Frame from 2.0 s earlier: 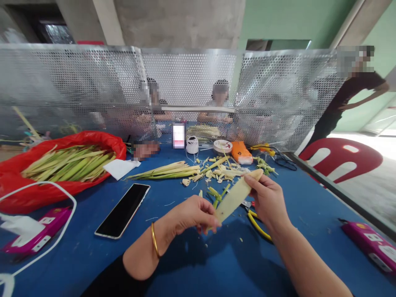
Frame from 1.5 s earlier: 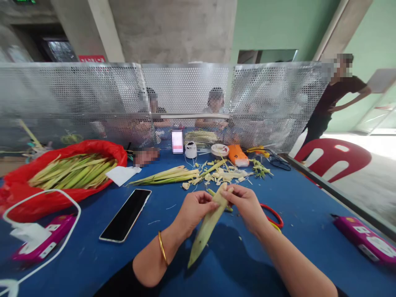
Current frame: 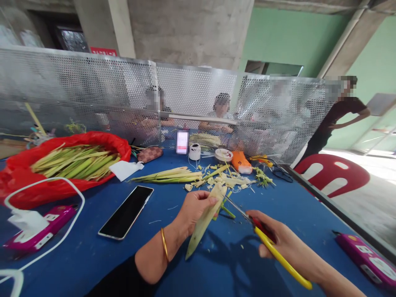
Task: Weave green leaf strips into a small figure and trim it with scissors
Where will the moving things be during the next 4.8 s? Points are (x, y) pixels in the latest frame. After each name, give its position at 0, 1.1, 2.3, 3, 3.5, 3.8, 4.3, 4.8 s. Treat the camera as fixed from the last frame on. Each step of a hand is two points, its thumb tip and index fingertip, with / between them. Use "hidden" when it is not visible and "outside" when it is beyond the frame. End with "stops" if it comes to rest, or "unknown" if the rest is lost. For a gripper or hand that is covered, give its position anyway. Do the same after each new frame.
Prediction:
pale green husk leaf: (205, 219) (198, 213) (217, 220) (230, 195) (225, 180) (208, 188) (200, 184) (199, 184)
red and yellow handled scissors: (260, 230) (262, 221) stops
left hand: (223, 199)/(218, 202) (205, 188)/(207, 187) (219, 197)/(214, 200) (222, 210)/(220, 215) (200, 182)/(198, 185) (212, 186)/(217, 194) (210, 189)/(210, 189) (213, 193)/(211, 191)
right hand: (254, 249)/(243, 215) (264, 222)/(263, 219) (216, 189)/(217, 197) (237, 177)/(237, 179) (246, 174)/(245, 175) (218, 207)/(207, 205) (210, 197)/(211, 198) (213, 194)/(213, 196)

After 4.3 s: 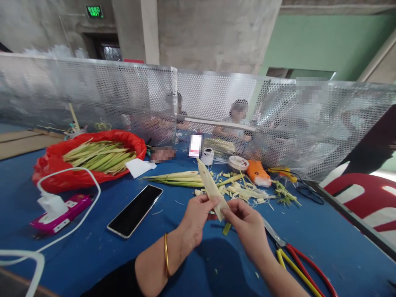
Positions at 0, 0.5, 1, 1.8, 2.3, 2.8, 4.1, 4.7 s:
pale green husk leaf: (212, 191) (211, 191) (207, 191) (210, 191) (215, 204) (212, 203) (219, 191) (217, 191)
left hand: (223, 198)/(222, 198) (226, 203)/(224, 199) (220, 200)/(222, 201) (220, 197)/(219, 199) (215, 190)/(211, 193) (202, 177)/(198, 183) (225, 199)/(225, 204) (225, 202)/(223, 206)
right hand: (222, 207)/(224, 207) (226, 203)/(226, 205) (230, 210)/(220, 203) (226, 204)/(223, 203) (218, 209)/(223, 222) (220, 211)/(226, 225) (224, 207)/(223, 206) (223, 206)/(227, 202)

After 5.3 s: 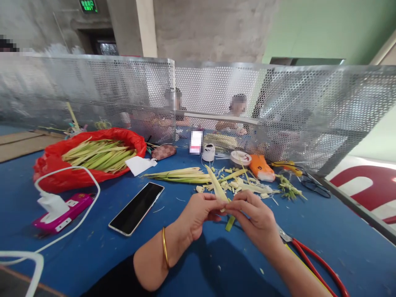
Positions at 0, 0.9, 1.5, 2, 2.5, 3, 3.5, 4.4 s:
pale green husk leaf: (218, 190) (231, 182) (221, 183) (222, 181) (225, 178) (227, 176) (226, 183) (242, 185)
left hand: (230, 203)/(228, 204) (239, 213)/(236, 206) (229, 202)/(227, 200) (231, 203)/(230, 200) (233, 201)/(231, 201) (234, 201)/(230, 200) (227, 196)/(227, 198) (164, 163)/(167, 167)
right hand: (231, 206)/(225, 210) (235, 209)/(239, 204) (232, 204)/(228, 203) (234, 202)/(229, 206) (233, 201)/(234, 206) (233, 201)/(238, 201) (232, 201)/(228, 205) (253, 188)/(252, 191)

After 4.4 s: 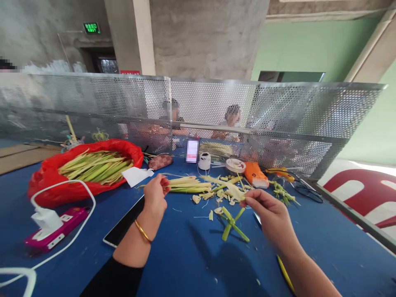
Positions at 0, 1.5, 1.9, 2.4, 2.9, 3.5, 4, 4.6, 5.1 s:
pale green husk leaf: (236, 193) (217, 192) (226, 190) (217, 197) (218, 201) (217, 198) (220, 198) (219, 201) (211, 201)
left hand: (162, 173)/(164, 178) (226, 208)/(227, 215) (232, 214)/(228, 220) (224, 208)/(223, 213) (223, 208)/(224, 210) (225, 209)/(224, 211) (230, 213)/(226, 209) (224, 209)/(222, 208) (225, 207)/(223, 208)
right hand: (247, 196)/(246, 199) (227, 211)/(229, 217) (227, 211)/(233, 209) (229, 211)/(223, 212) (231, 212)/(220, 217) (226, 213)/(224, 217) (229, 212)/(233, 211) (227, 211)/(224, 211) (225, 220)/(217, 222)

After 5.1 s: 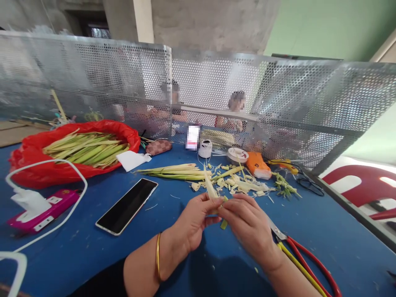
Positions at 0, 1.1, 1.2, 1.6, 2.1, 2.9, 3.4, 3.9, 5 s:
pale green husk leaf: (212, 191) (212, 185) (212, 185) (217, 186) (220, 191) (216, 185) (219, 183) (221, 183) (219, 185)
right hand: (226, 211)/(217, 213) (226, 209)/(217, 211) (223, 207)/(219, 211) (224, 203)/(226, 210) (228, 202)/(231, 203) (226, 203)/(223, 204) (224, 201)/(227, 204) (227, 200)/(234, 195) (225, 201)/(224, 207)

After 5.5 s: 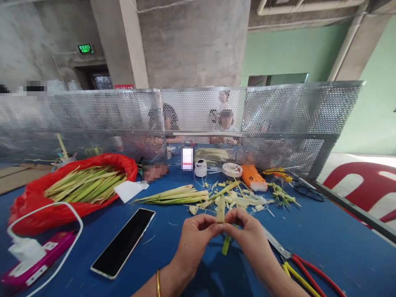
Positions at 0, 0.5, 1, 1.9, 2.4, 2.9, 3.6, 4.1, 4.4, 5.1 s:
pale green husk leaf: (221, 209) (224, 212) (226, 215) (227, 220) (216, 209) (211, 204) (226, 216) (222, 215) (206, 213) (247, 256)
red and yellow handled scissors: (290, 261) (290, 261) (290, 261) (290, 261) (294, 265) (277, 264) (245, 262) (243, 260) (239, 239) (308, 279)
left hand: (228, 225)/(223, 226) (225, 221)/(216, 221) (222, 220)/(219, 221) (220, 222)/(220, 222) (212, 212)/(212, 216) (210, 210)/(208, 212) (222, 223)/(220, 226) (220, 221)/(218, 225) (211, 213)/(209, 215) (247, 260)/(246, 262)
right hand: (220, 224)/(225, 222) (220, 222)/(224, 230) (220, 221)/(220, 224) (220, 220)/(218, 227) (312, 285)/(294, 259) unknown

